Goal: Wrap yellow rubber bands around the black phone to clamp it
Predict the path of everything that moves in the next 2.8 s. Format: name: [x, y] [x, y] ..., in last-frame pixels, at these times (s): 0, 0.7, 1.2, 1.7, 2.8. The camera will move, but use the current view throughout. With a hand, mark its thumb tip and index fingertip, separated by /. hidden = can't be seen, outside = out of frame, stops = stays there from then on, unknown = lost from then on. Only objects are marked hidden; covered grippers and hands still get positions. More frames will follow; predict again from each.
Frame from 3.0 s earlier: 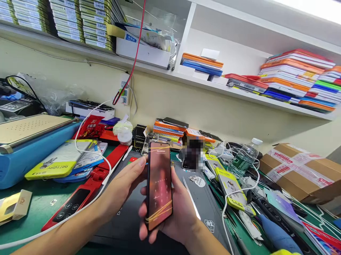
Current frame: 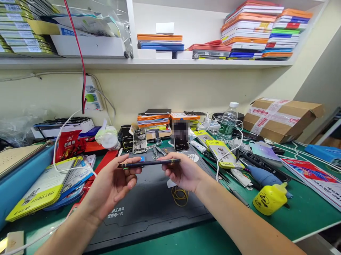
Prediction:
black phone: [149, 163] [152, 174] [141, 169] hidden [125, 164]
yellow rubber band: [180, 195] [180, 195] [180, 195] [172, 189] [126, 158]
left hand: [130, 155]/[141, 156] [135, 159]/[145, 165] [142, 161]/[143, 163] unknown

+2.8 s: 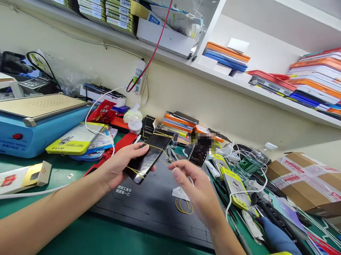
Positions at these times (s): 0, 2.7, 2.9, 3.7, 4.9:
black phone: [150, 154] hidden [184, 174] [162, 168] [148, 165]
yellow rubber band: [160, 151] hidden hidden [193, 174] [164, 159]
right hand: [177, 168]/[174, 166] [197, 170]/[195, 175] [203, 167]/[202, 174] [182, 195]/[188, 188] [172, 167]/[165, 175]

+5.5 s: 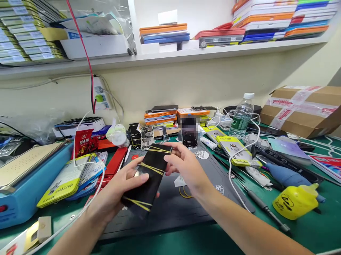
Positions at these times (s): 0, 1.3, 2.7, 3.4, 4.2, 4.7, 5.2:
black phone: [148, 178] [144, 169] [139, 220] [122, 175] [123, 171] [142, 168] [135, 206]
yellow rubber band: [151, 169] [146, 170] [143, 221] [120, 170] [125, 173] [135, 185] [145, 197]
yellow rubber band: [186, 191] [186, 191] [176, 176] [132, 173] [134, 168] [133, 186] [131, 205]
left hand: [152, 169]/[149, 158] [135, 157]/[136, 149] [158, 189]/[166, 182] [115, 151]/[119, 151] [96, 149]/[110, 148] [70, 147]/[104, 154] [136, 193]/[152, 164]
right hand: [164, 155]/[164, 144] [160, 150]/[156, 157] [160, 166]/[170, 169] [125, 217]/[142, 236] [134, 184]/[145, 197] [150, 176]/[142, 172] [161, 172]/[143, 168]

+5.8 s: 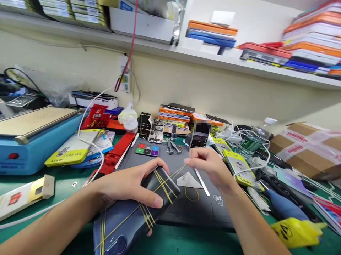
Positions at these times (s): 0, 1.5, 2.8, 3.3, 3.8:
black phone: [136, 215] [159, 217] [138, 166] [146, 154] [166, 148]
yellow rubber band: [147, 215] [160, 224] [135, 154] [141, 149] [169, 147]
yellow rubber band: [165, 181] [162, 202] [138, 163] [148, 153] [164, 148]
left hand: [162, 207]/[166, 177] [185, 194]/[171, 182] [135, 138]/[137, 135] [131, 135]/[137, 132] [154, 150]/[155, 144]
right hand: [184, 163]/[199, 166] [200, 145]/[210, 150] [152, 191]/[151, 185] [160, 167]/[161, 151] [193, 140]/[189, 138]

